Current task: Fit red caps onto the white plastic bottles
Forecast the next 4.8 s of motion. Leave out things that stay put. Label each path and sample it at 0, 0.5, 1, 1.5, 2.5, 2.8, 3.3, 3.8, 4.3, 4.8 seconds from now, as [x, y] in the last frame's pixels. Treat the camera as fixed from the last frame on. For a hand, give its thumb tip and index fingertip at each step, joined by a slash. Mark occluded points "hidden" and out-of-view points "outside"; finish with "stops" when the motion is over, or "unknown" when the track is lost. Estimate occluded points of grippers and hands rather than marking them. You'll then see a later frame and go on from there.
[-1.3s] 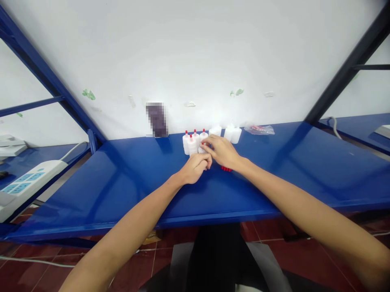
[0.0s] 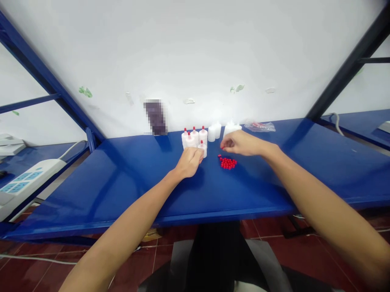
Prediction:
white plastic bottle: [202, 149] [202, 149] [202, 149] [202, 149] [196, 159] [202, 150] [200, 142] stops
white plastic bottle: [236, 128] [236, 128] [236, 128] [236, 128] [236, 128] [236, 128] [236, 128] [236, 128] [237, 138] [206, 158]
small red cap: [222, 148] [217, 143] [211, 138] [205, 132] [201, 137] [199, 138] [199, 135] stops
left hand: [202, 151]/[198, 163] [202, 154]/[203, 157] [199, 152]/[196, 159] [185, 136]/[192, 143] [200, 149]/[198, 144] [199, 147]/[193, 142] [210, 159]/[206, 167] [207, 159]/[209, 162] [210, 158]/[212, 159] [208, 156]/[207, 148]
right hand: [224, 151]/[220, 151] [201, 156]/[198, 159] [199, 158]/[193, 157] [207, 134]/[204, 133] [198, 155]/[194, 147] [195, 155]/[191, 150] [203, 128]/[202, 128] [232, 112]/[234, 125] [237, 130]/[238, 129] [217, 140]/[213, 144]

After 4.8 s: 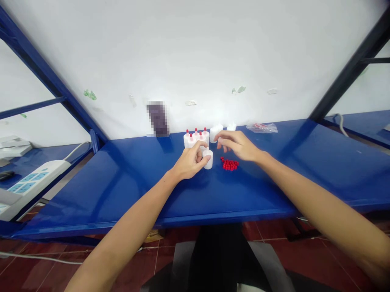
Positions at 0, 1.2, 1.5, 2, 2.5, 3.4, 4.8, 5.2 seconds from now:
small red cap: hidden [219, 145] [219, 144] [219, 143] [219, 143] hidden [211, 143] [211, 143]
small red cap: hidden hidden hidden hidden hidden hidden [216, 145] [210, 156]
left hand: [210, 157]/[209, 149] [205, 149]/[209, 161] [213, 151]/[209, 166] [208, 157]/[206, 167] [204, 152]/[205, 164] [216, 157]/[215, 160] [208, 150]/[209, 165] [210, 151]/[207, 167]
right hand: [219, 141]/[215, 145] [218, 146]/[218, 147] [212, 159]/[209, 153] [213, 160]/[211, 155] [216, 148]/[217, 147] [226, 162]/[222, 163] [218, 147]/[214, 147] [209, 156]/[204, 156]

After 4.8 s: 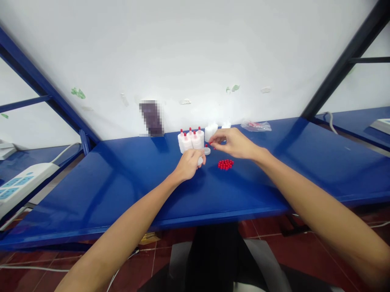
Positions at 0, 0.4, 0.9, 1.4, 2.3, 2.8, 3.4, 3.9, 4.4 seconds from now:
small red cap: [211, 144] [205, 155] [207, 146] [208, 139] hidden hidden hidden hidden hidden
left hand: [203, 149]/[204, 165] [205, 150]/[202, 166] [202, 150]/[198, 163] [200, 145]/[203, 164] [203, 152]/[204, 156] [202, 150]/[205, 147] [194, 145]/[198, 156] [199, 146]/[203, 157] [198, 147]/[205, 154]
right hand: [213, 146]/[209, 146] [204, 156]/[198, 155] [200, 158]/[193, 156] [210, 141]/[205, 141] [199, 159]/[196, 148] [198, 158]/[196, 149] [212, 132]/[219, 124] [209, 138]/[208, 130] [196, 154]/[194, 143]

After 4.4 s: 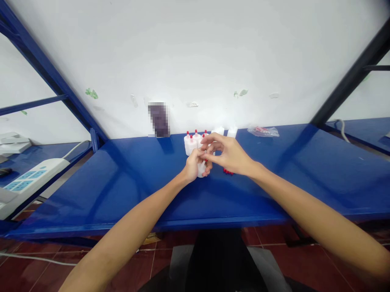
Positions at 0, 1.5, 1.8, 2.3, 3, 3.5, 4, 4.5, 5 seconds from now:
white plastic bottle: [202, 167] [211, 145] stops
small red cap: hidden hidden hidden hidden [223, 143] [221, 141] [219, 138] [216, 134] [214, 132]
left hand: [204, 150]/[211, 157] [210, 167]/[215, 170] [214, 175]/[222, 169] [213, 169]/[215, 162] [215, 154]/[214, 160] [208, 155]/[208, 167] [205, 158]/[207, 161] [198, 145]/[199, 143] [218, 165]/[210, 174]
right hand: [202, 157]/[201, 146] [214, 137]/[213, 138] [218, 138]/[218, 140] [247, 168]/[236, 163] [226, 147]/[223, 147] [213, 161]/[207, 160] [207, 163]/[201, 162] [214, 139]/[213, 137] [218, 135]/[214, 134]

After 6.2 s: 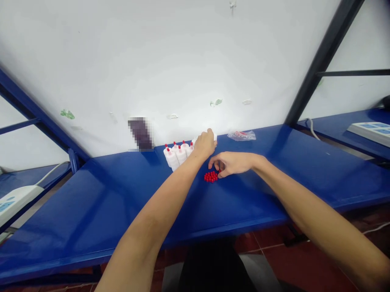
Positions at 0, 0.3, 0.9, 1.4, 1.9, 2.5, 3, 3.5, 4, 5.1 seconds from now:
white plastic bottle: [214, 137] [215, 139] [217, 142] [213, 148] [175, 173] [174, 171] [173, 170] [172, 180] stops
small red cap: hidden hidden hidden [217, 136] [174, 167] [173, 168] [172, 168] [164, 176] stops
left hand: [214, 142]/[211, 135] [216, 143]/[213, 139] [223, 147]/[222, 142] [220, 151]/[219, 153] [179, 170]/[181, 178] [182, 171]/[179, 182] [171, 161]/[175, 173] [168, 159]/[171, 176] [178, 178]/[176, 191] [155, 155]/[162, 165]
right hand: [220, 178]/[210, 171] [219, 175]/[214, 176] [233, 155]/[231, 155] [217, 139]/[218, 137] [181, 169]/[178, 168] [181, 175]/[173, 173] [183, 169]/[181, 168] [183, 171]/[177, 170] [175, 184]/[176, 179] [181, 168]/[177, 169]

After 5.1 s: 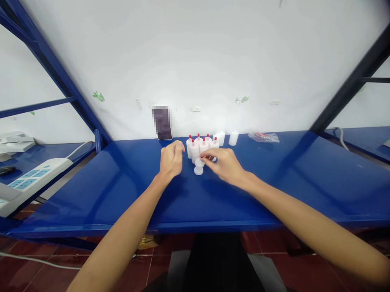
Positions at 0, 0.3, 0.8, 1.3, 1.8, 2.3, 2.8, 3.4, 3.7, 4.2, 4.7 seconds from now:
white plastic bottle: [199, 170] [199, 170] [199, 170] [199, 170] [199, 170] [199, 170] [199, 170] [197, 167] [196, 166] [198, 163] [197, 162]
small red cap: hidden hidden hidden hidden hidden hidden [231, 159] [213, 161] [201, 163] [198, 152] hidden
left hand: [180, 142]/[184, 154] [190, 150]/[191, 164] [201, 169]/[203, 165] [181, 144]/[184, 143] [211, 178]/[214, 184] [218, 170]/[207, 182] [215, 163]/[208, 181] [206, 168]/[205, 170] [205, 163]/[205, 161] [187, 151]/[188, 161] [204, 167]/[203, 164]
right hand: [203, 159]/[199, 159] [202, 159]/[194, 156] [199, 167]/[195, 161] [205, 150]/[203, 151] [214, 144]/[218, 153] [241, 172]/[230, 168] [234, 162]/[230, 163] [208, 173]/[200, 171] [204, 165]/[198, 166] [200, 153]/[194, 154] [201, 172]/[196, 169]

